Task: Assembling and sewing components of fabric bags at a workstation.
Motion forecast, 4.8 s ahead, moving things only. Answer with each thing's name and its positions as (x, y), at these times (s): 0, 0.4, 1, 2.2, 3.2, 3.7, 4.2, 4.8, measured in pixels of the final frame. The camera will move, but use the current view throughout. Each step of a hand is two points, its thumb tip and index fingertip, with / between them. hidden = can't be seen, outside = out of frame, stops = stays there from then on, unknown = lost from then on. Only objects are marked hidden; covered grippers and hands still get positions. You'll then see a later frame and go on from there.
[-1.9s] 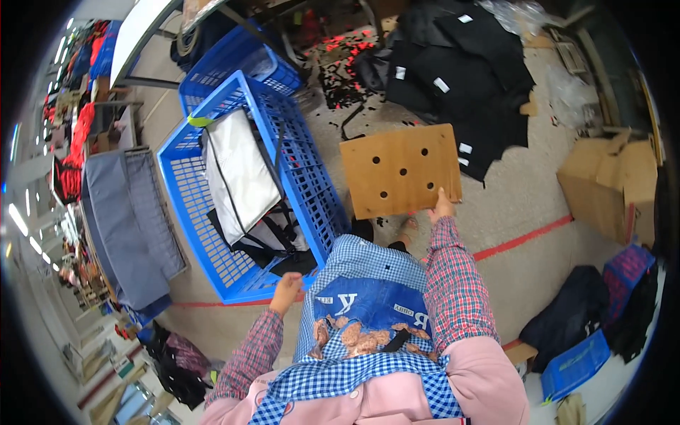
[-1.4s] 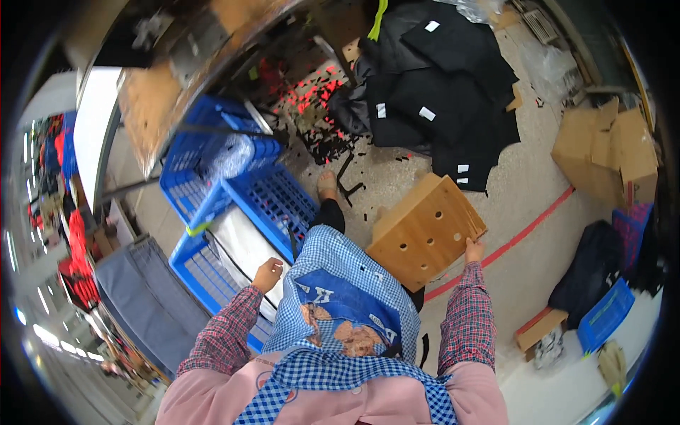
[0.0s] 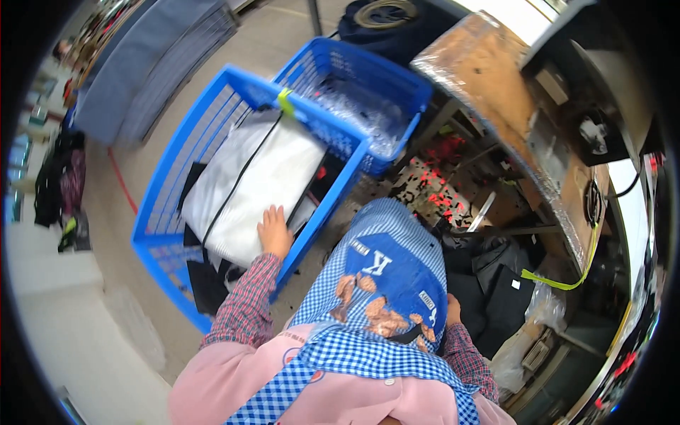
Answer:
gray fabric bag with black trim and red-black interior: (258, 186) (248, 173) (277, 275) (312, 224) (435, 175) (443, 177) (443, 174) (440, 172)
left hand: (289, 231)/(280, 208) (256, 200)/(255, 198) (247, 365)/(243, 362) (457, 165)/(443, 159) (542, 107)/(530, 97) (549, 105)/(538, 95) (548, 98)/(538, 90) (547, 96)/(538, 89)
right hand: (440, 298)/(439, 297) (450, 298)/(450, 296) (339, 168)/(356, 179) (400, 414)/(393, 398) (558, 119)/(554, 128) (560, 115)/(558, 119) (561, 113)/(554, 109) (562, 112)/(552, 115)

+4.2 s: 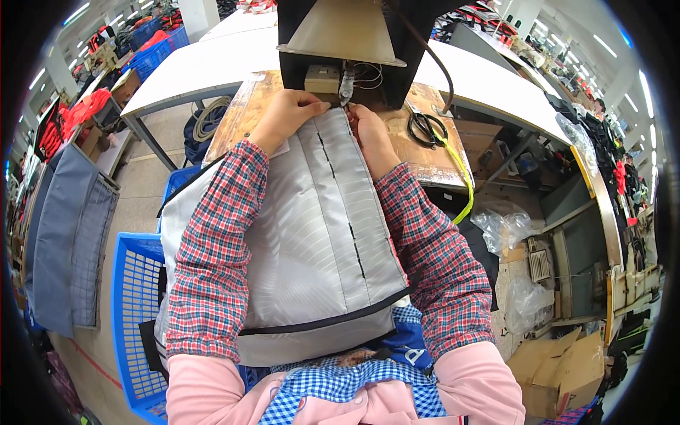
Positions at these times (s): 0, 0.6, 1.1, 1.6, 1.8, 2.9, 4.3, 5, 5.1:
gray fabric bag with black trim and red-black interior: (308, 234) (305, 236) (307, 234) (267, 315) (227, 359) (268, 253) (289, 226) (288, 221) (288, 220)
left hand: (325, 107)/(317, 107) (322, 106)/(316, 107) (323, 105)/(315, 105) (298, 153)/(295, 151) (249, 267)/(256, 228) (244, 144)/(238, 148) (290, 129)/(277, 136) (293, 121)/(280, 127) (292, 120)/(280, 126)
right hand: (350, 104)/(341, 108) (351, 102)/(343, 114) (377, 95)/(372, 103) (319, 297)/(265, 283) (275, 309)/(266, 305) (374, 159)/(344, 154) (350, 105)/(346, 115) (353, 101)/(350, 112) (354, 100)/(351, 112)

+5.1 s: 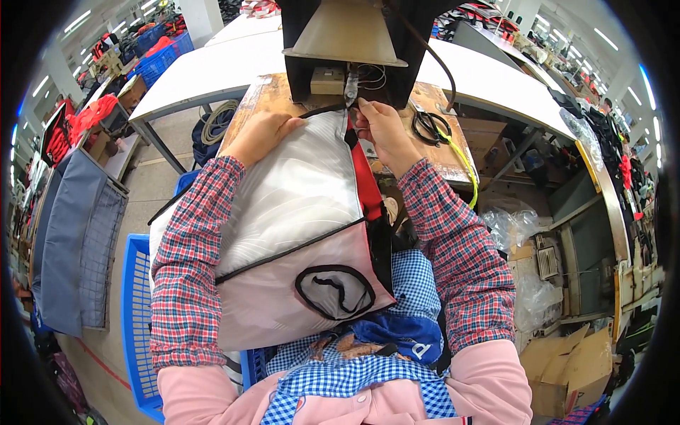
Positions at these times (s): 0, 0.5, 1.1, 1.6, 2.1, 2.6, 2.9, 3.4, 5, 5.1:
gray fabric bag with black trim and red-black interior: (297, 218) (297, 222) (174, 272) (271, 319) (279, 324) (168, 352) (85, 368) outside (293, 239) (299, 232)
left hand: (300, 121)/(288, 127) (300, 125)/(288, 129) (46, 170)/(52, 166) (172, 311)/(187, 316) (177, 302)/(183, 304) unknown
right hand: (359, 101)/(356, 112) (440, 104)/(436, 117) (239, 199)/(247, 187) (323, 314)/(284, 315) (339, 362)/(304, 360) (276, 381)/(231, 384) (253, 368)/(207, 358) outside/(96, 346) (353, 124)/(349, 132) (354, 119)/(351, 128)

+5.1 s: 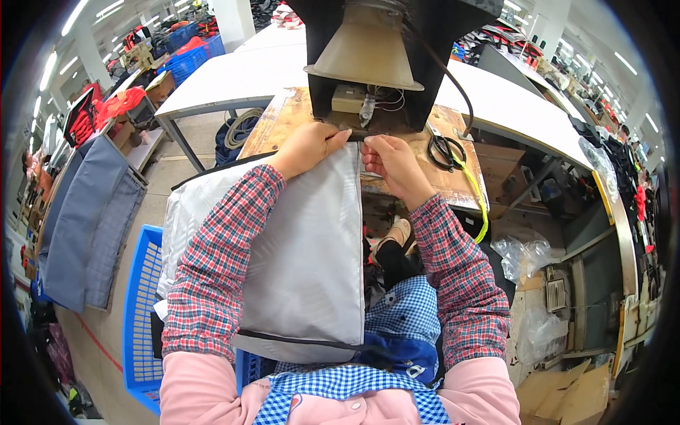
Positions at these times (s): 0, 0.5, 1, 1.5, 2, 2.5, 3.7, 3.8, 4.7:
gray fabric bag with black trim and red-black interior: (305, 244) (312, 239) (309, 238) (307, 237) (279, 274) (217, 267) (303, 235) (303, 234) (265, 246)
left hand: (348, 134)/(336, 143) (350, 125)/(342, 130) (349, 124)/(340, 129) (350, 125)/(340, 130) (263, 184)/(264, 173) (78, 290)/(63, 263) (334, 129)/(320, 136) (335, 129)/(320, 136) (248, 118)/(247, 123)
right hand: (368, 139)/(365, 148) (371, 129)/(367, 136) (380, 124)/(377, 131) (400, 208)/(403, 203) (247, 300)/(237, 294) (157, 245)/(158, 214) (375, 130)/(374, 138) (376, 129)/(375, 138) (389, 219)/(391, 207)

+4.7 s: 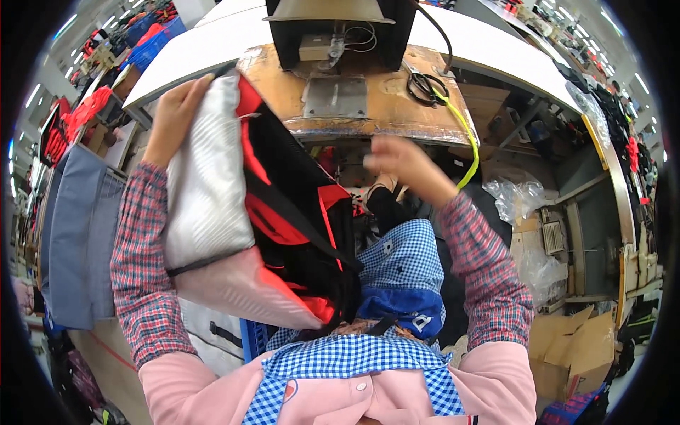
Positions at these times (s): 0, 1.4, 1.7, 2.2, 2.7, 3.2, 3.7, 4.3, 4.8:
gray fabric bag with black trim and red-black interior: (250, 212) (212, 30) (212, 30) (212, 30) (212, 30) (212, 30) (212, 30) (212, 30) (226, 33)
left hand: (205, 82)/(207, 88) (294, 265)/(286, 263) (293, 263)/(285, 262) (257, 240)/(255, 242) (251, 286)/(244, 280) (248, 294)/(242, 289) (252, 298)/(245, 289) (267, 312)/(258, 303) (269, 316)/(262, 312)
right hand: (370, 160)/(371, 149) (387, 220)/(392, 204) (402, 249)/(413, 221) (411, 227)/(422, 221) (398, 222)/(402, 213) (249, 252)/(236, 242) (163, 113)/(170, 97) (253, 18)/(268, 8) outside

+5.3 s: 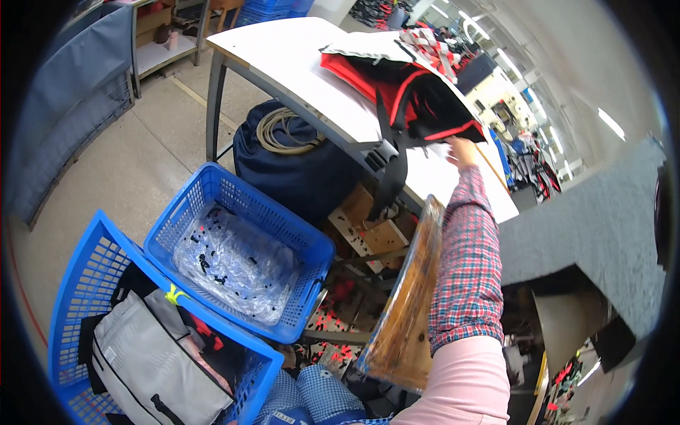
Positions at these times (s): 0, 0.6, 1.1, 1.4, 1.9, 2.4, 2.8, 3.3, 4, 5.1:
gray fabric bag with black trim and red-black interior: (404, 93) (431, 84) stops
gray fabric bag with black trim and buckle strap: (157, 363) (157, 363) (157, 363) (169, 354) (149, 378) outside outside (272, 424) outside (366, 403)
left hand: outside/(240, 412) outside/(240, 415) (193, 405)/(188, 402) (171, 411)/(177, 407) (112, 410)/(111, 400) unknown
right hand: (481, 132)/(478, 133) (214, 312)/(211, 291) outside outside outside outside outside outside outside (512, 393)/(502, 391)

